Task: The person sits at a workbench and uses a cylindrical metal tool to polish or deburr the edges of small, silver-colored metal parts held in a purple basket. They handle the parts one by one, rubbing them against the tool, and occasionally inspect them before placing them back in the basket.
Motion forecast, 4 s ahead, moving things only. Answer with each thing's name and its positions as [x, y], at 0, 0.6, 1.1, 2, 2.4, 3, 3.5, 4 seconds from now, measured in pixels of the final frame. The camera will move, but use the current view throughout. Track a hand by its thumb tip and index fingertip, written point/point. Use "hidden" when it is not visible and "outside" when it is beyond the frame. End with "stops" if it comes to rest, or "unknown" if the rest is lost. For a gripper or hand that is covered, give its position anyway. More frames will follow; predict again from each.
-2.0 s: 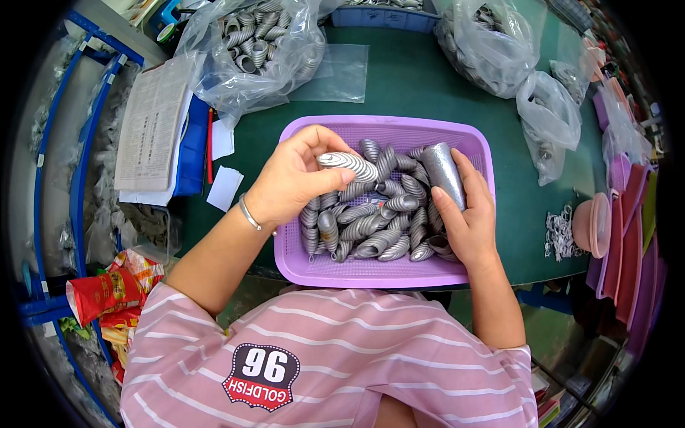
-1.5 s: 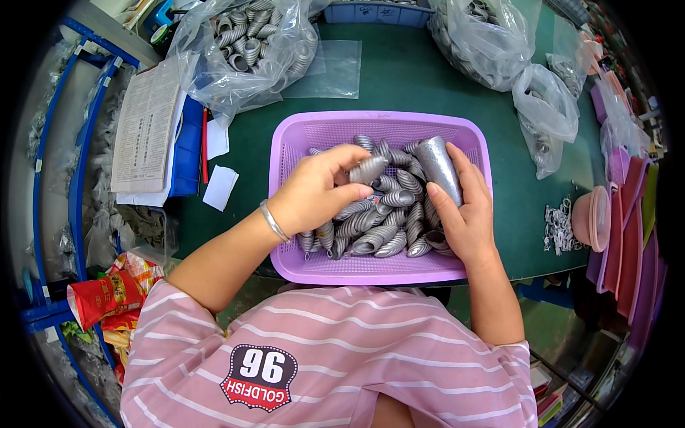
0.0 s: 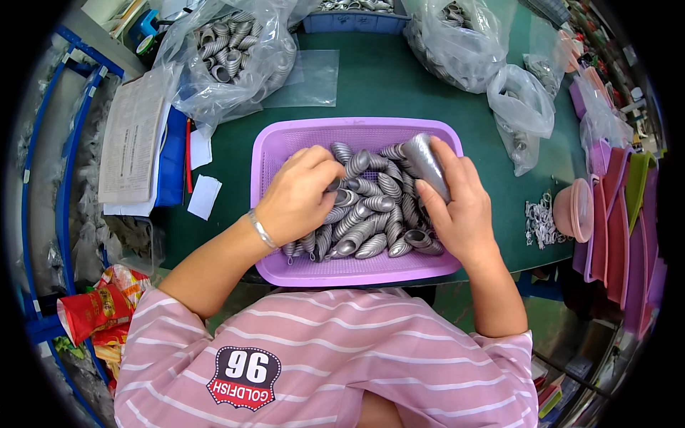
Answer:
smooth metal cylinder tool: [426, 167] [409, 180] [405, 171] [405, 171] [405, 171] [405, 171] [404, 192] [404, 190]
ribbed silver metal part: [333, 184] [323, 173] [348, 206] [359, 194] [358, 197] [353, 228] [338, 198] [384, 192]
left hand: [335, 187]/[341, 172] [312, 170]/[320, 160] [327, 195]/[336, 194] [341, 181]/[341, 191] [349, 208]/[342, 199] [344, 246]/[329, 234] [332, 215]/[329, 196] [371, 209]/[377, 191]
right hand: [423, 185]/[437, 140] [405, 196]/[417, 158] [352, 226]/[352, 192] [361, 210]/[366, 177] [358, 221]/[362, 186] [357, 254]/[359, 217] [414, 190]/[424, 166] [399, 197]/[419, 157]

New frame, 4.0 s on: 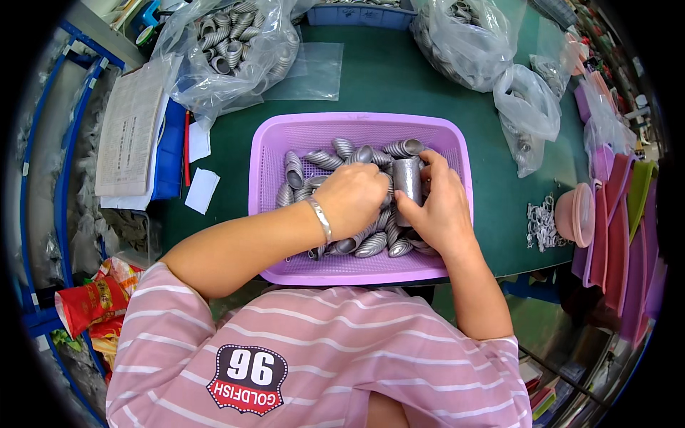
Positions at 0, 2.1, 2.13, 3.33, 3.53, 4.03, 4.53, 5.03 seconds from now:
smooth metal cylinder tool: [407, 189] [402, 167] [402, 167] [406, 193] [404, 186] [411, 174] [393, 188] [551, 166]
ribbed silver metal part: [385, 190] [367, 203] [367, 203] hidden hidden hidden hidden hidden
left hand: [372, 207]/[378, 190] [359, 213]/[363, 181] [359, 213]/[363, 181] [250, 38]/[238, 15] [313, 148]/[324, 118] [326, 180]/[329, 155] [325, 182]/[326, 171] [328, 197]/[326, 187]
right hand: [401, 197]/[423, 157] [372, 210]/[373, 185] [372, 210]/[373, 185] [416, 175]/[425, 155] [394, 200]/[416, 157] [410, 180]/[418, 133] [386, 211]/[403, 152] [435, 189]/[494, 115]

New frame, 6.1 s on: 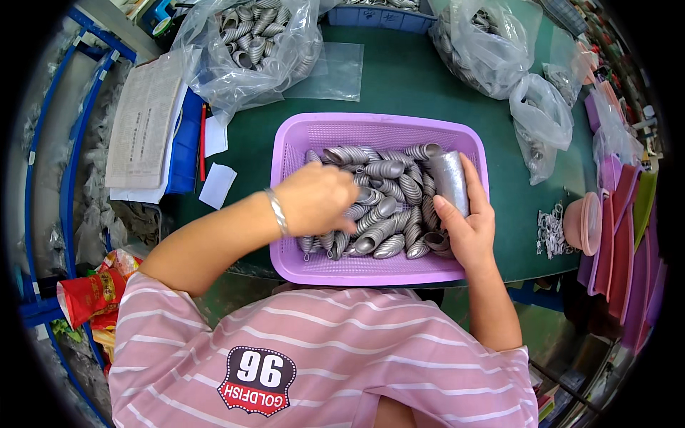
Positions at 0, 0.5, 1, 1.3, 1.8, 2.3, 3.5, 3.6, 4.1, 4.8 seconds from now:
smooth metal cylinder tool: [449, 185] [445, 188] [448, 190] [446, 190] [450, 189] [462, 184] [449, 186] [507, 159] [487, 179] [443, 196]
ribbed silver metal part: hidden [357, 166] [350, 149] [357, 173] [378, 171] [361, 156] [384, 173] [378, 172] [361, 184] [355, 183]
left hand: [346, 222]/[346, 198] [348, 176]/[351, 153] [321, 166]/[326, 162] [348, 159]/[357, 155] [364, 157]/[360, 173] [357, 169]/[354, 156] [365, 192]/[369, 182] [364, 190]/[369, 179] [350, 201]/[351, 198] [328, 203]/[332, 199]
right hand: [438, 201]/[459, 159] [434, 204]/[455, 162] [437, 204]/[459, 160] [436, 204]/[456, 161] [425, 217]/[463, 153] [443, 200]/[475, 151] [435, 209]/[455, 147] [462, 198]/[505, 133] [460, 205]/[501, 140] [428, 219]/[451, 160]

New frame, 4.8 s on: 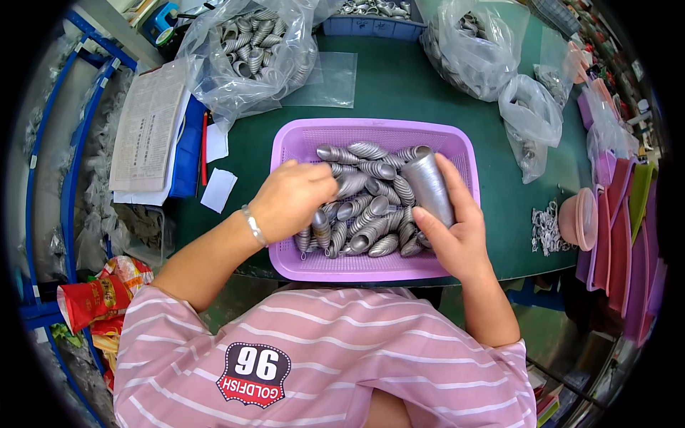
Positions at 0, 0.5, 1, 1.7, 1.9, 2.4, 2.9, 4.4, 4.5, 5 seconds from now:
smooth metal cylinder tool: [428, 190] [402, 201] [402, 201] [402, 201] [402, 201] [402, 201] hidden hidden hidden hidden
ribbed silver metal part: [348, 185] [372, 208] [371, 220] [373, 236] [385, 242] [376, 228] [375, 211] [385, 206] [391, 212] [390, 217]
left hand: [323, 205]/[326, 200] [332, 225]/[344, 215] [373, 247]/[353, 211] [379, 249]/[347, 238] [381, 264]/[360, 231] [378, 241]/[356, 230] [385, 209]/[368, 214] [390, 190]/[367, 202] [392, 197]/[369, 207] [406, 223]/[377, 217]
right hand: [418, 216]/[438, 159] [390, 235]/[390, 189] [373, 240]/[372, 209] [373, 260]/[380, 227] [376, 276]/[376, 232] [366, 265]/[383, 224] [364, 223]/[385, 221] [383, 197]/[379, 227] [370, 242]/[376, 233] [375, 233]/[382, 227]

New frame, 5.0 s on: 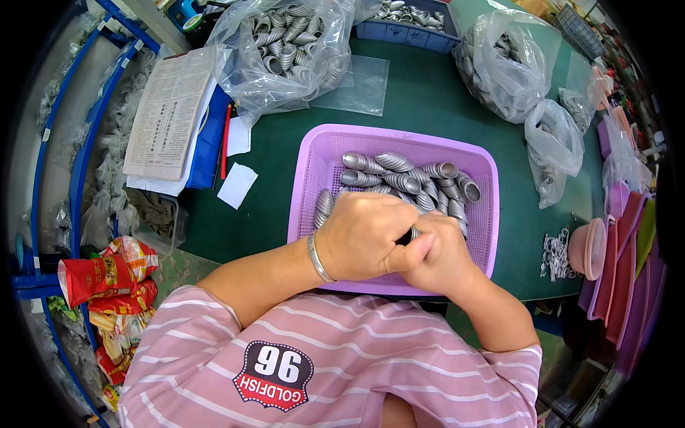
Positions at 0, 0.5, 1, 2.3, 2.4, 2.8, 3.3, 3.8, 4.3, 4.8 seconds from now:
smooth metal cylinder tool: hidden hidden [425, 226] [428, 214] [429, 213] [426, 212] [524, 224] [435, 220] [417, 225] hidden
ribbed silver metal part: [412, 233] [413, 235] [394, 181] [375, 203] [375, 199] [379, 188] [391, 190] [389, 171] [395, 204] [397, 211]
left hand: [429, 243]/[400, 233] [424, 229]/[394, 227] [387, 181]/[376, 181] [356, 214]/[363, 204] [358, 212]/[363, 201] [364, 204]/[363, 194] [377, 206]/[372, 192] [360, 188]/[354, 181] [378, 209]/[371, 201] [390, 216]/[374, 217]
right hand: [395, 247]/[403, 242] [398, 243]/[406, 244] [423, 221]/[437, 203] [422, 231]/[433, 197] [425, 227]/[437, 187] [430, 229]/[449, 177] [456, 239]/[499, 188] [432, 240]/[440, 201] [404, 229]/[415, 189] [387, 234]/[400, 207]

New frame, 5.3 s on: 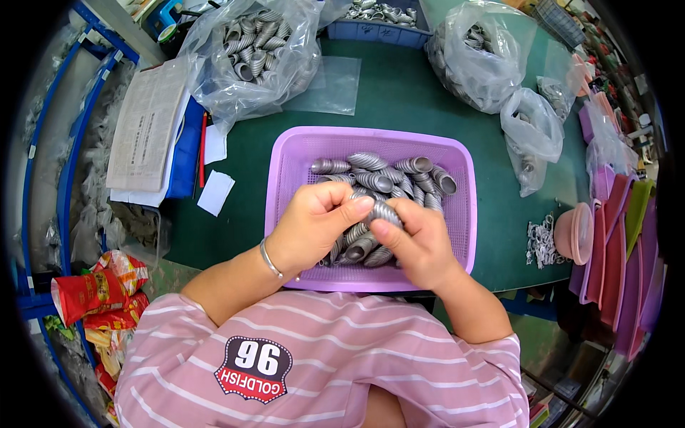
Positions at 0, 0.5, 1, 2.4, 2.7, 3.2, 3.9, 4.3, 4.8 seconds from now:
ribbed silver metal part: [378, 210] [380, 210] [383, 236] [400, 244] [404, 252] [369, 218] [373, 221] [372, 211] [343, 186]
left hand: [373, 204]/[355, 218] [367, 192]/[354, 206] [375, 238]/[354, 224] [381, 257]/[382, 228] [389, 263]/[395, 238] [371, 238]/[364, 201] [387, 222]/[367, 224] [370, 205]/[348, 204] [330, 198]/[329, 186]
right hand: [369, 228]/[380, 215] [375, 229]/[380, 201] [371, 266]/[372, 250] [378, 242]/[391, 237] [369, 250]/[390, 241] [376, 240]/[377, 214] [384, 206]/[386, 232] [393, 189]/[397, 221] [398, 237]/[411, 209]

